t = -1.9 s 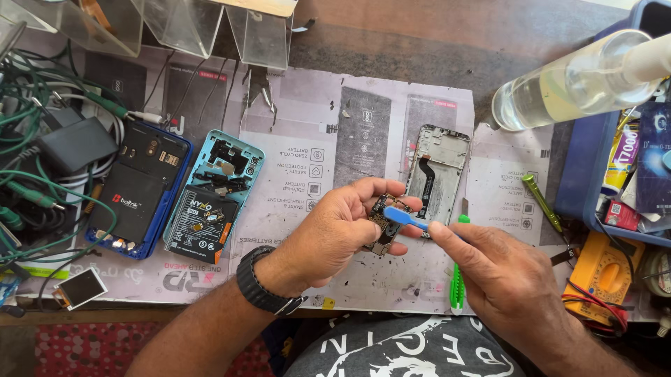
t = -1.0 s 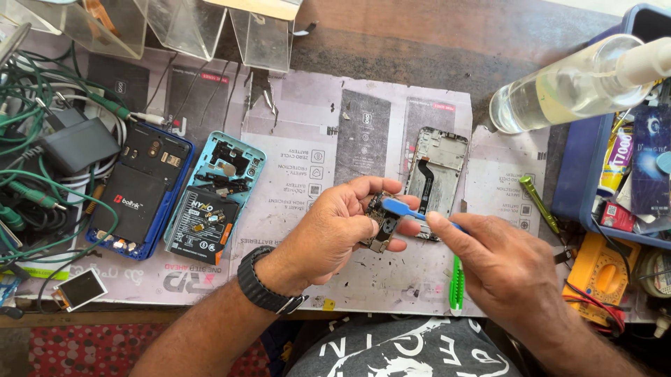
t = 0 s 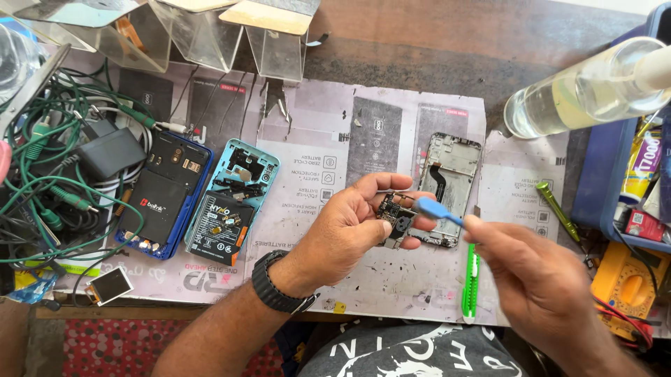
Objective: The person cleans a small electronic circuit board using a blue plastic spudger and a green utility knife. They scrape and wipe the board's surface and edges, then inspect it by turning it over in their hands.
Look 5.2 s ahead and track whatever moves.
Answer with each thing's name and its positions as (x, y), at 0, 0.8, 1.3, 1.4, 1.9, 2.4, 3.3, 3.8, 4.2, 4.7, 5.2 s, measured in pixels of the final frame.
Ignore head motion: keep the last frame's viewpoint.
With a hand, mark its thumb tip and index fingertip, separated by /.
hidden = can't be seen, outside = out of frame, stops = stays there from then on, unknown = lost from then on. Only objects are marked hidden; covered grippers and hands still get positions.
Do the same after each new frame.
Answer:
blue toothbrush: (453, 218) (422, 224) (455, 208) (470, 214) (447, 217) (446, 223) (443, 219) (447, 208) (430, 201) (447, 207) (426, 219)
left hand: (389, 225)/(411, 181) (387, 229)/(410, 183) (385, 227)/(408, 181) (385, 228)/(410, 182) (388, 227)/(410, 189) (389, 227)/(412, 187) (386, 225)/(409, 184) (385, 228)/(411, 192) (383, 229)/(415, 198) (384, 227)/(410, 191) (383, 226)/(409, 189)
right hand: (479, 249)/(469, 221) (469, 254)/(441, 221) (499, 231)/(473, 208) (510, 236)/(489, 210) (493, 243)/(468, 217) (489, 246)/(463, 220) (487, 242)/(462, 217) (488, 230)/(464, 206) (472, 232)/(448, 203) (487, 236)/(465, 208) (474, 242)/(443, 215)

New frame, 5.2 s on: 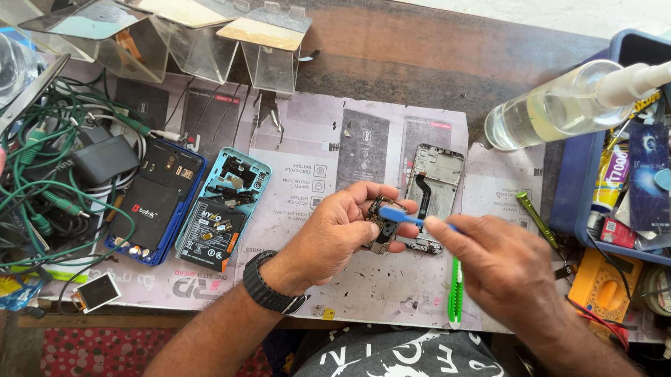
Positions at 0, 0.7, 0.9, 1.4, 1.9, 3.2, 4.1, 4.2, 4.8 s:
blue toothbrush: (415, 221) (412, 218) (414, 215) (413, 218) (412, 214) (427, 216) (430, 215) (425, 219) (407, 221)
right hand: (461, 243)/(430, 216) (460, 243)/(430, 219) (462, 238)/(430, 216) (462, 246)/(431, 218) (459, 239)/(430, 215) (471, 241)/(444, 214) (469, 237)/(448, 216) (468, 241)/(441, 218) (449, 244)/(421, 217)

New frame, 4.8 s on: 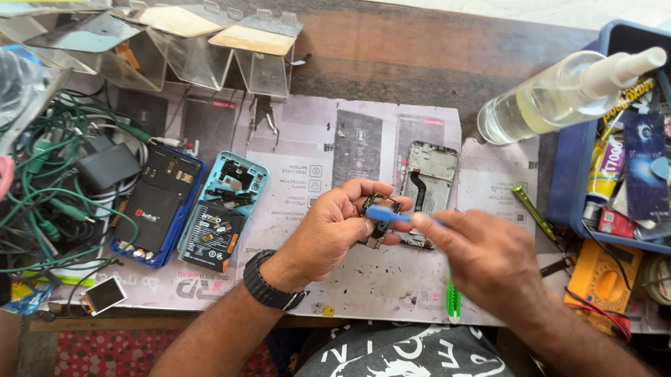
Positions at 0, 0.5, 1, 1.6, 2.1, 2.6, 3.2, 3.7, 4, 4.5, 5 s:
blue toothbrush: (404, 219) (497, 209) (473, 207) (466, 200) (457, 186) (433, 199) (420, 191) (437, 191) (433, 196) (429, 194) (441, 195)
phone motherboard: (377, 221) (373, 244) (368, 252) stops
small narrow circuit board: hidden (371, 199) hidden hidden (407, 201) (391, 188) (389, 192) (399, 194) (399, 200) (400, 198) (403, 196)
left hand: (369, 228)/(392, 192) (365, 256)/(389, 243) (368, 222)/(379, 202) (369, 204)/(369, 205) (398, 186)/(407, 192) (389, 190)/(393, 186) (391, 193)/(397, 191) (393, 190)/(398, 186) (395, 193)/(402, 189) stops
right hand: (447, 241)/(417, 214) (514, 231)/(520, 208) (493, 230)/(493, 208) (483, 224)/(484, 199) (466, 218)/(459, 186) (460, 227)/(447, 197) (459, 214)/(441, 189) (465, 214)/(449, 188) (470, 216)/(451, 190) stops

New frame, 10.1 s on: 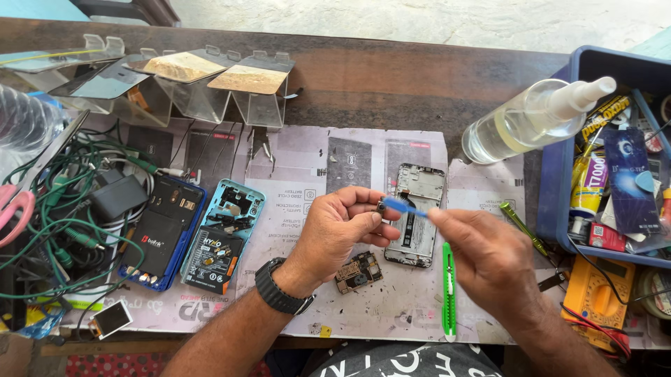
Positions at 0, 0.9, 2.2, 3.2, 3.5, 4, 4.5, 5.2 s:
blue toothbrush: (417, 212) (442, 194) (410, 197) (411, 210) (412, 212) (403, 208) (398, 204) (410, 207)
small narrow circuit board: (381, 208) (399, 214) (377, 203) (379, 206) (380, 208) (380, 208) (380, 208) (374, 200)
left hand: (376, 212)/(387, 201) (389, 233)/(390, 189) (375, 205)/(381, 198) (378, 208)/(385, 204) (380, 208)/(385, 205) (377, 205)/(383, 200) (376, 203)/(380, 199) (371, 202)/(376, 197)
right hand: (444, 236)/(427, 212) (417, 216)/(422, 186) (425, 220)/(416, 196) (436, 230)/(419, 203) (435, 230)/(419, 203) (428, 228)/(416, 204) (424, 226)/(412, 202) (427, 222)/(414, 198)

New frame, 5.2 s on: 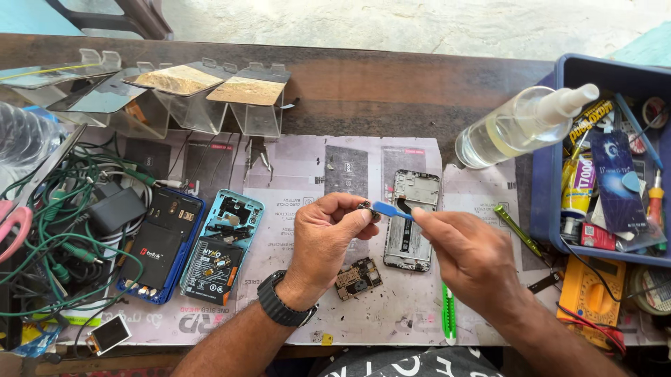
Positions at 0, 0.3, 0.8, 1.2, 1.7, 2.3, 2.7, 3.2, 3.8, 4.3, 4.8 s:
blue toothbrush: (405, 216) (395, 214) (392, 214) (391, 209) stops
right hand: (422, 230)/(409, 207) (420, 228)/(407, 204) (420, 227)/(406, 207) (417, 224)/(405, 206) (416, 220)/(406, 202) (420, 222)/(410, 203) (417, 224)/(409, 205) stops

